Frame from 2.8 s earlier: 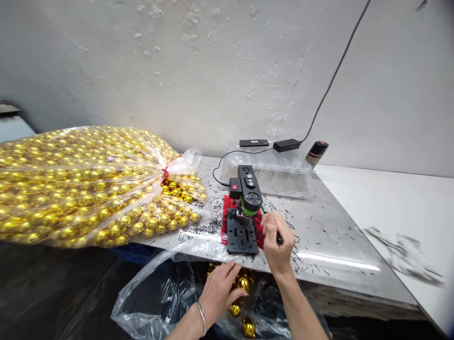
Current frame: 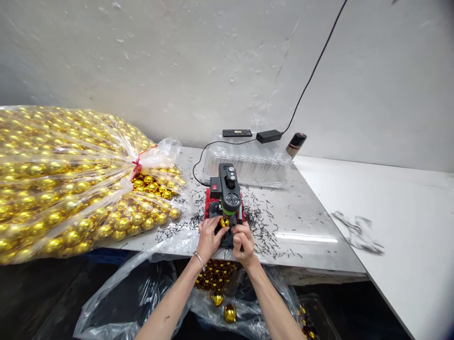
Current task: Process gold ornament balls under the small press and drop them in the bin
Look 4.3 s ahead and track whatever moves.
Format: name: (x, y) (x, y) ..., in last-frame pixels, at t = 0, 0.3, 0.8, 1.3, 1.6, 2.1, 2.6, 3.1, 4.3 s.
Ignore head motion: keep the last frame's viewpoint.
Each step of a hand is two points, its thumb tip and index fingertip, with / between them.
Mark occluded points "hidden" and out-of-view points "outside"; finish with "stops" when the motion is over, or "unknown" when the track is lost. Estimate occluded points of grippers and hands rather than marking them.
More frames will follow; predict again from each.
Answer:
black press lever handle: (241, 246) (261, 230) (256, 237) (256, 238) (255, 239) (255, 238) (255, 239) (255, 239) (260, 231)
gold ornament ball: hidden hidden hidden hidden hidden (192, 217) (220, 218) (224, 221) (222, 227)
left hand: (226, 225)/(225, 216) (226, 227)/(224, 218) (182, 211)/(185, 204) (184, 194)/(183, 189) (179, 185)/(181, 186) (187, 216)/(190, 206) (222, 219)/(220, 212) (226, 225)/(224, 215) (229, 235)/(225, 226)
right hand: (241, 235)/(234, 241) (250, 214)/(245, 227) (246, 220)/(243, 233) (247, 221)/(242, 231) (247, 221)/(242, 233) (247, 221)/(241, 231) (246, 221)/(241, 233) (246, 223)/(241, 233) (249, 214)/(245, 230)

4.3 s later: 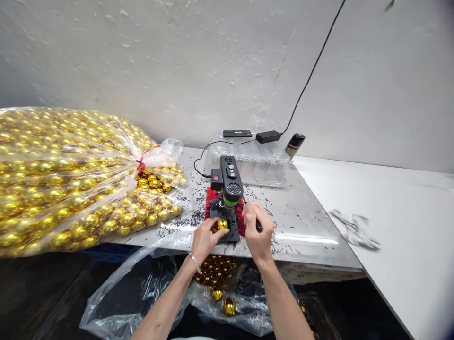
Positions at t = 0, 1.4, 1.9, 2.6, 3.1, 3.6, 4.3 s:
black press lever handle: (258, 226) (258, 226) (247, 240) (258, 227) (256, 230) (255, 233) (254, 234)
left hand: (229, 233)/(225, 224) (225, 222)/(223, 214) (227, 223)/(224, 215) (227, 222)/(225, 214) (201, 229)/(203, 218) (185, 184)/(183, 183) (180, 206)/(188, 205)
right hand: (248, 210)/(244, 225) (249, 209)/(246, 224) (244, 227)/(238, 236) (248, 212)/(244, 226) (247, 212)/(244, 227) (246, 216)/(242, 229) (246, 217)/(242, 231)

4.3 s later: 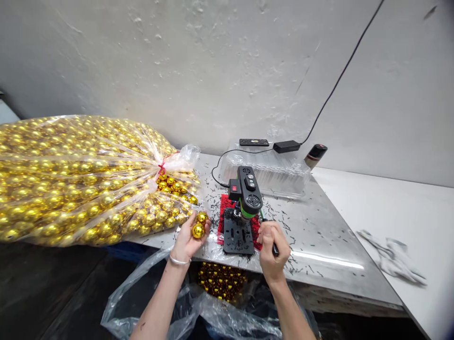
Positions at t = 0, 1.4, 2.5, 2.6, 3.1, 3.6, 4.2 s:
black press lever handle: (275, 249) (275, 251) (278, 244) (277, 248) (275, 249) (278, 248) (267, 256)
gold ornament ball: (201, 218) (240, 230) (239, 263) (236, 283) hidden hidden hidden
gold ornament ball: (198, 230) hidden hidden (220, 297) (227, 248) (234, 227) (239, 230)
left hand: (196, 212)/(205, 212) (243, 233)/(239, 223) (244, 262)/(240, 262) (236, 270)/(235, 283) (232, 250)/(230, 242) (237, 229)/(234, 220) (242, 234)/(240, 225)
right hand: (266, 231)/(262, 245) (267, 233)/(262, 246) (269, 223)/(264, 236) (268, 226)/(261, 236) (267, 230)/(261, 240) (269, 228)/(262, 240) (262, 241)/(256, 249)

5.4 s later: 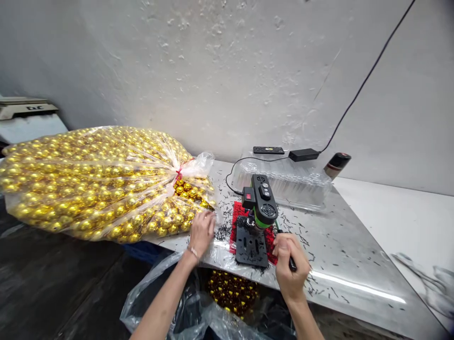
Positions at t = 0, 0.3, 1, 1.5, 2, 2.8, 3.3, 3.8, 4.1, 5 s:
black press lever handle: (292, 263) (290, 264) (294, 263) (301, 253) (295, 261) (293, 264) (294, 263) (293, 264) (296, 261) (300, 254)
gold ornament ball: hidden hidden (222, 229) (247, 238) (252, 240) (253, 240) hidden hidden hidden hidden
gold ornament ball: hidden hidden (215, 241) hidden hidden hidden (226, 322) (240, 240) (245, 235) (238, 235)
left hand: (215, 221)/(217, 218) (218, 204)/(216, 202) (221, 223)/(222, 223) (252, 241)/(248, 232) (255, 243)/(252, 234) (255, 242)/(252, 233) (240, 290)/(240, 306) (244, 239)/(241, 234) (251, 237)/(246, 229) (237, 234)/(237, 230)
right hand: (280, 243)/(276, 256) (280, 245)/(275, 255) (282, 241)/(278, 254) (287, 230)/(284, 248) (285, 240)/(278, 254) (284, 244)/(278, 256) (284, 241)/(279, 256) (284, 241)/(277, 255) (285, 239)/(278, 251) (287, 231)/(284, 249)

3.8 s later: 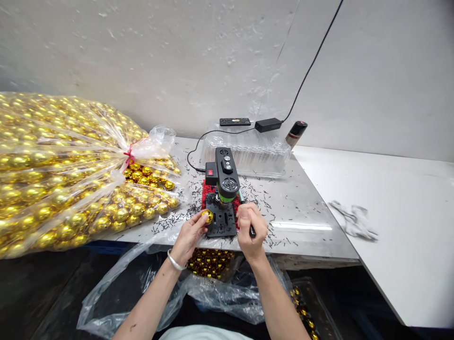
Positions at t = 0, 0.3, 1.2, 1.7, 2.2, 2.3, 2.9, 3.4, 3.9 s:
black press lever handle: (252, 231) (254, 229) (257, 222) (257, 220) (248, 236) (244, 238) (244, 239) (253, 231) (252, 231)
gold ornament ball: (208, 217) (214, 211) (206, 213) (219, 213) (221, 213) (221, 213) (221, 214) (219, 272) hidden
left hand: (210, 216)/(209, 211) (219, 212)/(215, 205) (205, 211)/(206, 208) (223, 217)/(220, 208) (225, 218)/(223, 209) (225, 219)/(223, 209) (225, 217)/(223, 208) (217, 278)/(219, 255) (172, 182)/(170, 175)
right hand: (244, 212)/(238, 226) (245, 210)/(238, 222) (246, 202)/(243, 220) (245, 200)/(243, 218) (241, 221)/(235, 231) (239, 226)/(233, 233) (241, 221)/(235, 231) (242, 212)/(238, 224) (241, 212)/(237, 224)

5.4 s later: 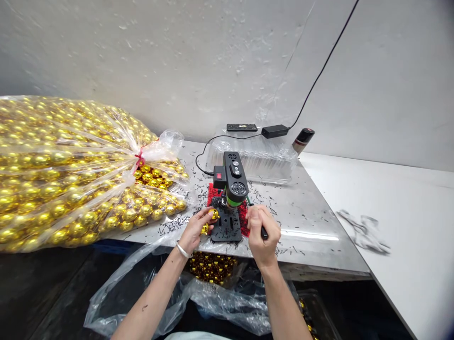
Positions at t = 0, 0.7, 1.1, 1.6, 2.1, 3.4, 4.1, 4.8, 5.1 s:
black press lever handle: (264, 232) (259, 239) (250, 244) (260, 238) (258, 238) (257, 241) (252, 245) (260, 236) (259, 238)
gold ornament ball: (214, 214) (228, 218) (227, 218) (227, 218) hidden hidden hidden hidden hidden
gold ornament ball: (206, 229) hidden hidden hidden (203, 291) (227, 217) (228, 218) hidden hidden
left hand: (214, 212)/(214, 207) (229, 222)/(227, 212) (229, 221)/(227, 213) (229, 221)/(225, 211) (213, 268)/(214, 275) (230, 221)/(229, 213) (231, 222)/(230, 213) (199, 228)/(203, 225) (166, 181)/(168, 181)
right hand: (253, 213)/(249, 229) (251, 221)/(246, 234) (247, 232)/(240, 238) (252, 220)/(247, 234) (251, 220)/(245, 233) (250, 224)/(243, 235) (248, 228)/(242, 238) (251, 217)/(247, 232) (250, 219)/(245, 231)

